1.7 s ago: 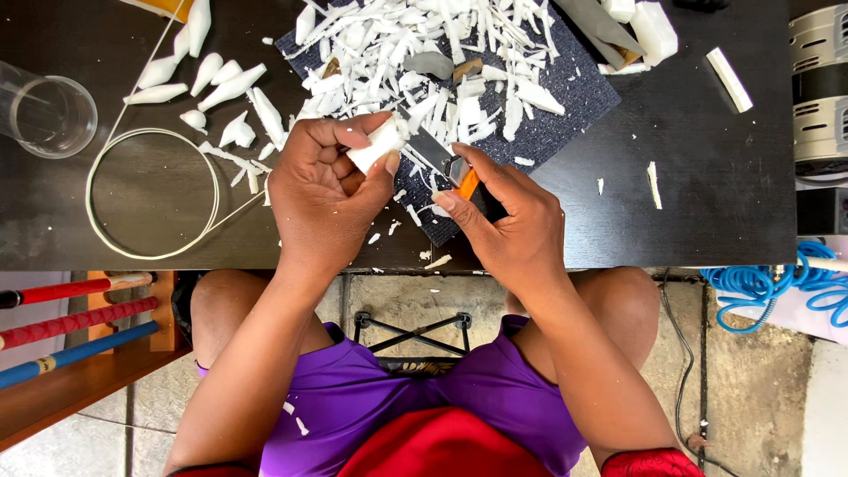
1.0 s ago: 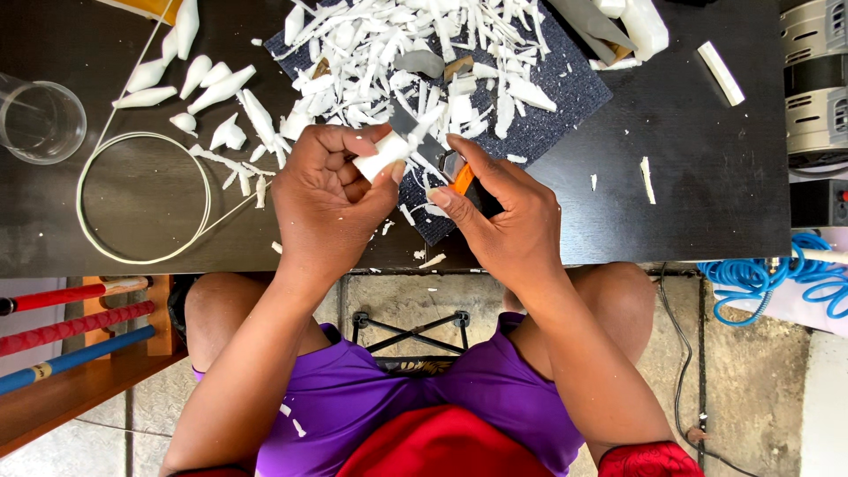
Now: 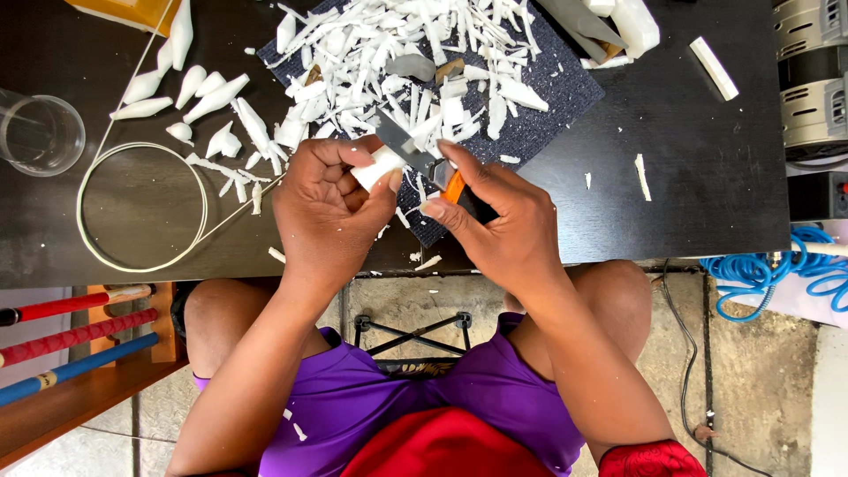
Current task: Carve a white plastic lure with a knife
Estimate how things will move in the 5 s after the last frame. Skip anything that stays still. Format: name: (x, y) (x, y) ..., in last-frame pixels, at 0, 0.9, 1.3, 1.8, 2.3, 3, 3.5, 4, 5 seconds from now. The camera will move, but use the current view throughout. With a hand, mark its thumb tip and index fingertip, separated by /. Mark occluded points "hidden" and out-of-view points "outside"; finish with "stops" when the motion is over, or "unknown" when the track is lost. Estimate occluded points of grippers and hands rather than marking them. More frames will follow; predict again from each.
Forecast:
white tapered foam lure: (382, 166) (365, 146) (378, 151) (373, 134) (397, 154) (388, 146) (370, 124) (374, 137) (378, 143)
orange and black utility knife: (453, 184) (471, 174) (476, 168) (474, 192) (456, 191) (465, 187) (422, 207) (423, 192) (436, 179)
left hand: (395, 181)/(362, 165) (371, 166)/(337, 153) (384, 173)/(353, 156) (357, 140)/(363, 116) (387, 143)/(395, 97) (382, 144)/(383, 99) (376, 139)/(351, 103) (387, 153)/(361, 123) (388, 155)/(364, 128)
right hand: (429, 203)/(443, 147) (448, 190)/(466, 135) (452, 187)/(473, 129) (481, 155)/(447, 161) (431, 188)/(427, 182) (430, 195)/(435, 177) (420, 218)/(401, 195) (413, 204)/(402, 190) (421, 193)/(425, 185)

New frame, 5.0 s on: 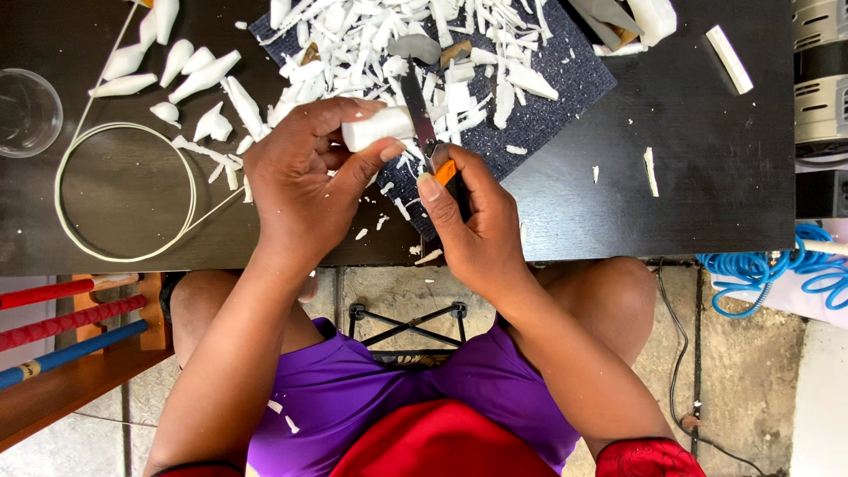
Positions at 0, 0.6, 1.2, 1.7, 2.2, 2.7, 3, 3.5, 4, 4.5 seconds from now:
white tapered foam lure: (382, 127) (358, 108) (394, 129) (419, 129) (412, 132) (392, 127) (387, 131) (398, 144) (384, 138) (387, 137)
orange and black utility knife: (443, 168) (445, 173) (491, 164) (496, 164) (498, 163) (437, 184) (440, 185) (446, 175) (452, 176) (457, 172)
left hand: (392, 141)/(366, 111) (364, 129)/(325, 97) (382, 145)/(378, 97) (418, 159)/(410, 88) (412, 144)/(391, 102) (394, 149)/(364, 123) (394, 150)/(360, 128) (407, 164)/(377, 146) (395, 156)/(360, 141) (399, 160)/(367, 144)
right hand: (427, 183)/(429, 174) (432, 186)/(434, 176) (457, 167)/(450, 143) (442, 177)/(464, 144) (440, 172)/(466, 139) (439, 195)/(425, 169) (432, 194)/(425, 173) (436, 183)/(431, 171) (439, 186)/(440, 166) (443, 182)/(446, 169)

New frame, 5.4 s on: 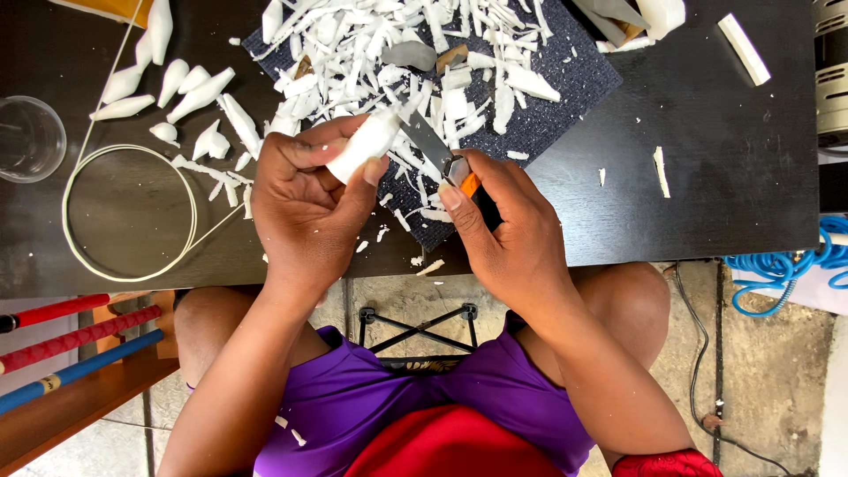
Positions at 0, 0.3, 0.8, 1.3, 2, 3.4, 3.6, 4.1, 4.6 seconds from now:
white tapered foam lure: (367, 144) (381, 155) (348, 134) (369, 145) (385, 162) (369, 156) (363, 153) (376, 162) (369, 144)
orange and black utility knife: (465, 180) (465, 173) (484, 187) (453, 207) (441, 202) (455, 190) (457, 188) (463, 184) (481, 189)
left hand: (375, 167)/(334, 159) (390, 178)/(353, 162) (349, 159)/(314, 131) (373, 172)/(349, 155) (392, 182)/(375, 175) (379, 168)/(359, 166) (373, 169)/(354, 164) (386, 174)/(365, 175) (373, 164)/(344, 153)
right hand: (451, 193)/(457, 158) (451, 188)/(461, 147) (491, 168)/(453, 158) (461, 203)/(434, 155) (432, 213)/(434, 150) (445, 198)/(450, 136) (447, 197)/(456, 135) (453, 191)/(461, 130) (481, 160)/(443, 149)

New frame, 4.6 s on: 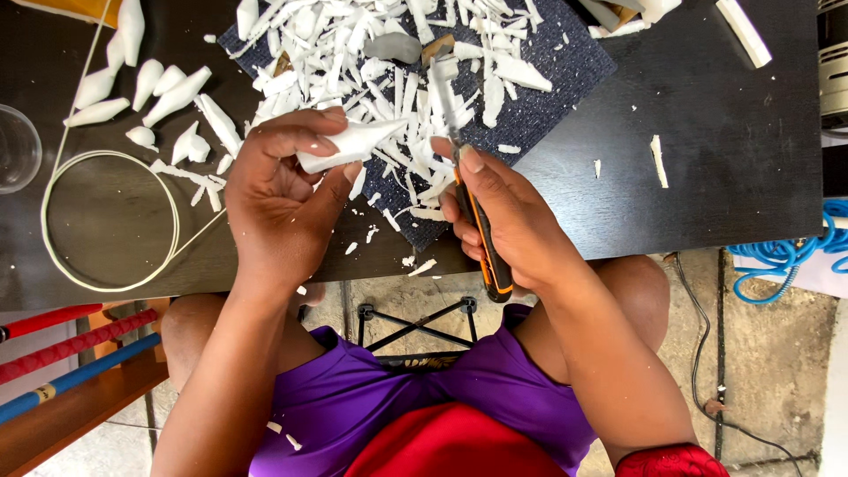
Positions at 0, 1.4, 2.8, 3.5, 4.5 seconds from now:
white tapered foam lure: (347, 143) (399, 148) (367, 139) (331, 121) (301, 103)
orange and black utility knife: (469, 186) (444, 179) (442, 175) (468, 114) (442, 134)
left hand: (353, 164)/(321, 154) (377, 151)/(385, 87) (367, 153)/(361, 98) (310, 113)/(307, 44) (315, 109)/(273, 78)
right hand: (467, 157)/(430, 144) (416, 199)/(429, 176) (424, 184)/(422, 155) (477, 130)/(491, 65) (468, 97)/(459, 67)

